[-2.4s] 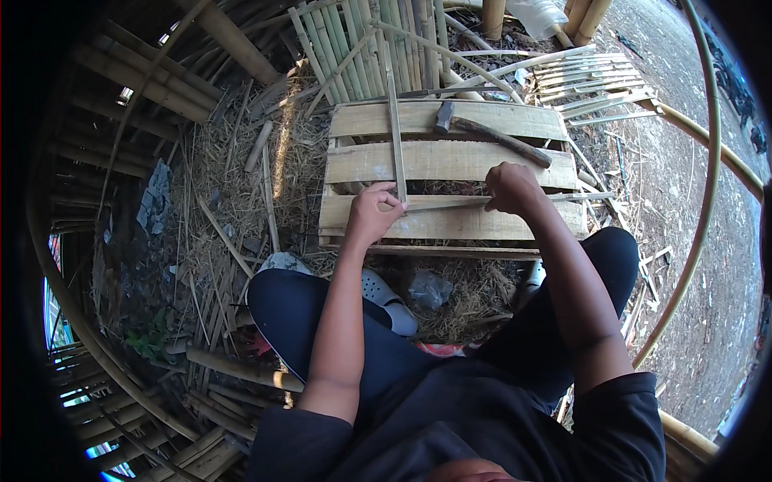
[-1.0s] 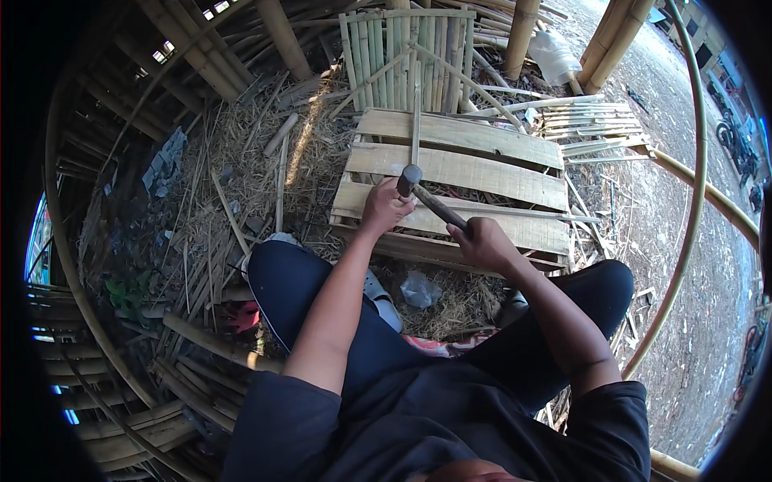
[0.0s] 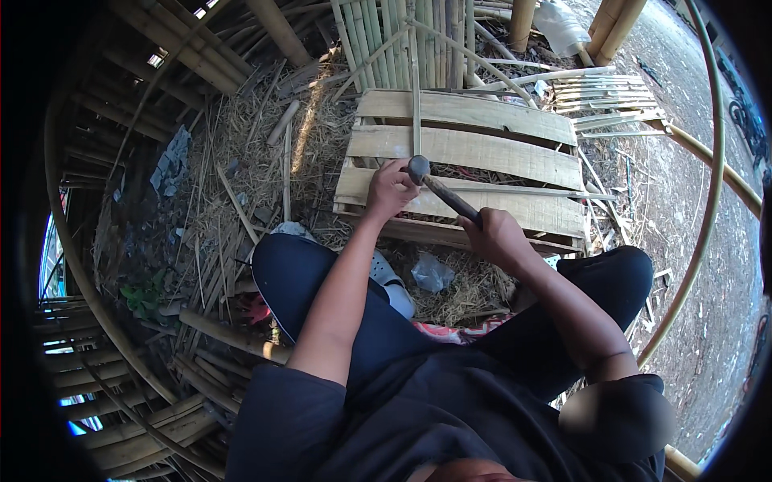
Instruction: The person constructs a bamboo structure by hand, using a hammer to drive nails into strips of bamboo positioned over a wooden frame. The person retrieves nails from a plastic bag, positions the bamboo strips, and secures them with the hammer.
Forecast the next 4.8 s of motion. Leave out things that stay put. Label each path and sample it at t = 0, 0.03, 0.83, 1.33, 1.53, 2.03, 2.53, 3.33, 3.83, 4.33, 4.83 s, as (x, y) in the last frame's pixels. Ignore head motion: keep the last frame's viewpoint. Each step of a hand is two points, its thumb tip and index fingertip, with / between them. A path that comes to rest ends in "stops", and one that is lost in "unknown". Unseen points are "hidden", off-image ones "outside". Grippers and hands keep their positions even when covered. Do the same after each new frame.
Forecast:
thin bamboo strip: (416, 102) (415, 102) (413, 102) (413, 104) (414, 103) (410, 105) (412, 104) (406, 105) (407, 103) (401, 103) (400, 106)

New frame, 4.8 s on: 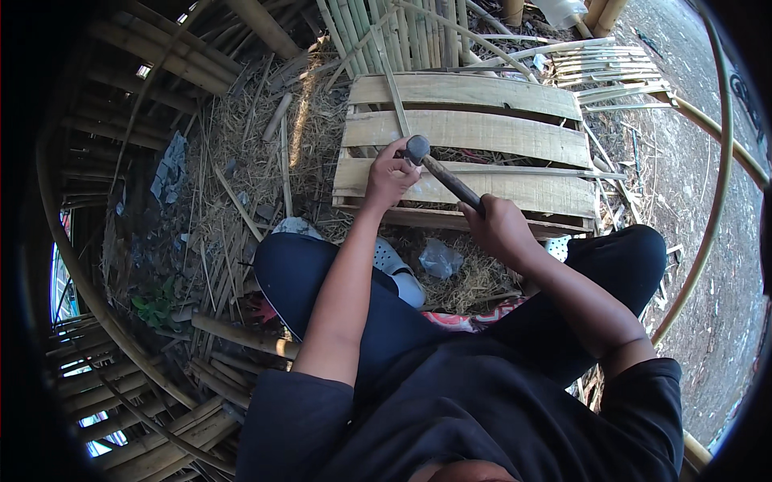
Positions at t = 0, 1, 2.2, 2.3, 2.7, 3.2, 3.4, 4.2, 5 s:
hammer with wooden handle: (454, 183) (466, 158) (455, 156) (456, 155) (454, 155) (456, 152) (456, 152) (467, 127) (465, 154)
left hand: (418, 172)/(411, 173) (420, 175)/(412, 167) (420, 178)/(396, 137) (420, 179)/(396, 136) (395, 165)/(396, 161) (473, 208)/(470, 178) (480, 208)/(471, 174) (481, 193)/(474, 161) (483, 200)/(473, 171)
right hand: (464, 207)/(487, 219) (474, 177)/(481, 170) (474, 171)/(478, 167) (475, 172)/(479, 167) (469, 169)/(476, 167) (472, 170)/(478, 163) (472, 169)/(476, 163) (493, 152)/(498, 142) (480, 168)/(500, 164)

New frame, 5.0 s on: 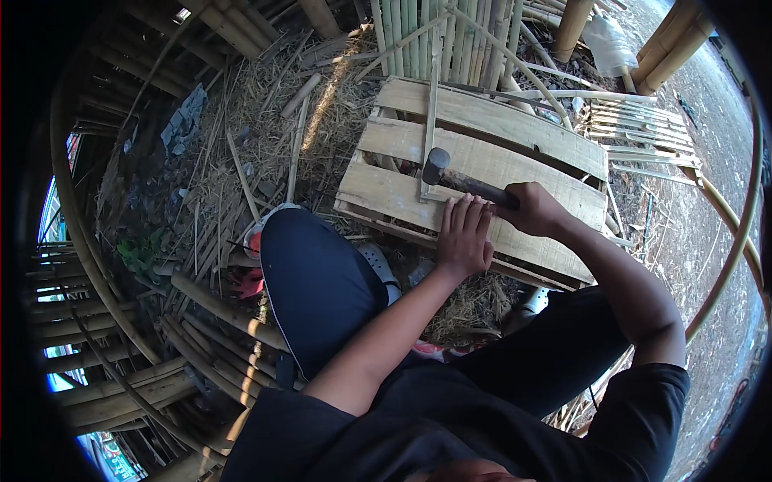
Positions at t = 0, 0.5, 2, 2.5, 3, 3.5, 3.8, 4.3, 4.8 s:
hammer with wooden handle: (480, 189) (483, 196) (498, 180) (496, 158) (480, 184) (488, 161) (527, 141) (522, 140) (527, 154)
left hand: (487, 239)/(484, 207) (490, 237)/(488, 206) (485, 238)/(486, 205) (483, 229)/(487, 205) (471, 211)/(483, 202) (484, 209)/(480, 182) (468, 204)/(466, 174) (421, 164)/(415, 188) (421, 176)/(422, 187)
right hand: (492, 208)/(514, 207) (496, 213)/(517, 208) (498, 196)/(515, 194) (502, 177)/(525, 185) (491, 200)/(513, 198) (495, 177)/(519, 188) (530, 154)/(552, 169) (528, 155)/(545, 161) (499, 183)/(511, 165)

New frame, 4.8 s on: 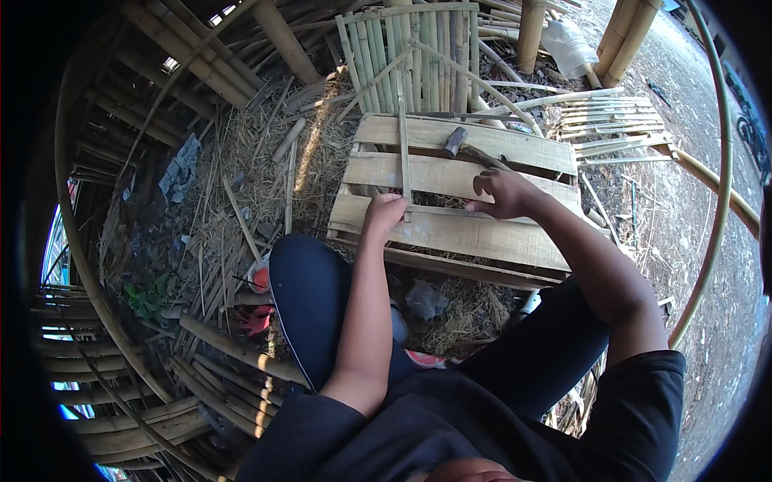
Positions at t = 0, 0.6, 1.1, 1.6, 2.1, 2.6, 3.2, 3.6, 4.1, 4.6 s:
thin bamboo strip: (403, 135) (403, 153) (468, 63) (572, 192) (647, 215) (561, 5) (371, 182) (383, 195) (402, 196) (401, 197)
thin bamboo strip: (513, 218) (518, 168) (598, 151) (553, 195) (572, 194) (655, 183) (604, 186) (562, 196) (550, 206) (552, 207)
left hand: (404, 200)/(406, 210) (400, 185)/(410, 186) (416, 167)/(421, 158) (494, 203)/(494, 182) (596, 177)/(588, 159) (568, 31)/(660, 19) (423, 183)/(471, 162) (434, 204)/(479, 188) (440, 217)/(484, 210) (441, 218)/(486, 212)
right hand: (475, 196)/(483, 177) (513, 178)/(517, 169) (598, 176)/(602, 175) (552, 213)/(560, 201) (587, 209)/(600, 198) (659, 194)/(659, 201) (627, 146)/(641, 144) (568, 157)/(579, 149) (556, 192)/(566, 192) (547, 261)/(567, 270)

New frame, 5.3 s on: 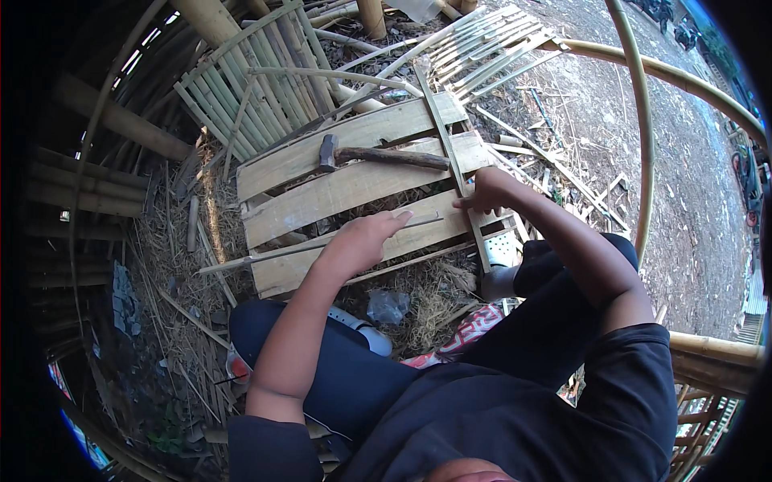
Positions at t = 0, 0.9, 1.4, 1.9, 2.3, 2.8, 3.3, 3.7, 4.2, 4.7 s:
thin bamboo strip: (316, 243) (314, 239) (316, 239) (331, 225) (329, 234) (291, 224) (220, 245) (158, 325) (157, 308) (150, 370)
thin bamboo strip: (452, 159) (441, 124) (446, 117) (449, 117) (446, 112) (433, 116) (381, 152) (358, 184) stops
plastic cup of red drink with straw: (238, 365) (238, 365) (238, 365) (238, 365) (238, 365) (238, 365) (238, 365) (238, 365) (243, 361) (222, 346)
left hand: (373, 237)/(410, 212) (372, 233)/(403, 205) (374, 231)/(403, 204) (387, 215)/(410, 189) (387, 220)/(409, 192) (371, 206)/(397, 182) (270, 207)/(284, 177) (164, 285)/(147, 267) (169, 268)/(166, 252) (138, 345)/(114, 331)
right hand: (458, 202)/(482, 204) (467, 195)/(474, 196) (455, 175)/(463, 169) (456, 179)/(460, 174) (458, 169)/(462, 161) (448, 162)/(477, 165) (395, 187)/(416, 169) (259, 327)/(243, 316) (267, 360)/(231, 341) (254, 341)/(217, 309)

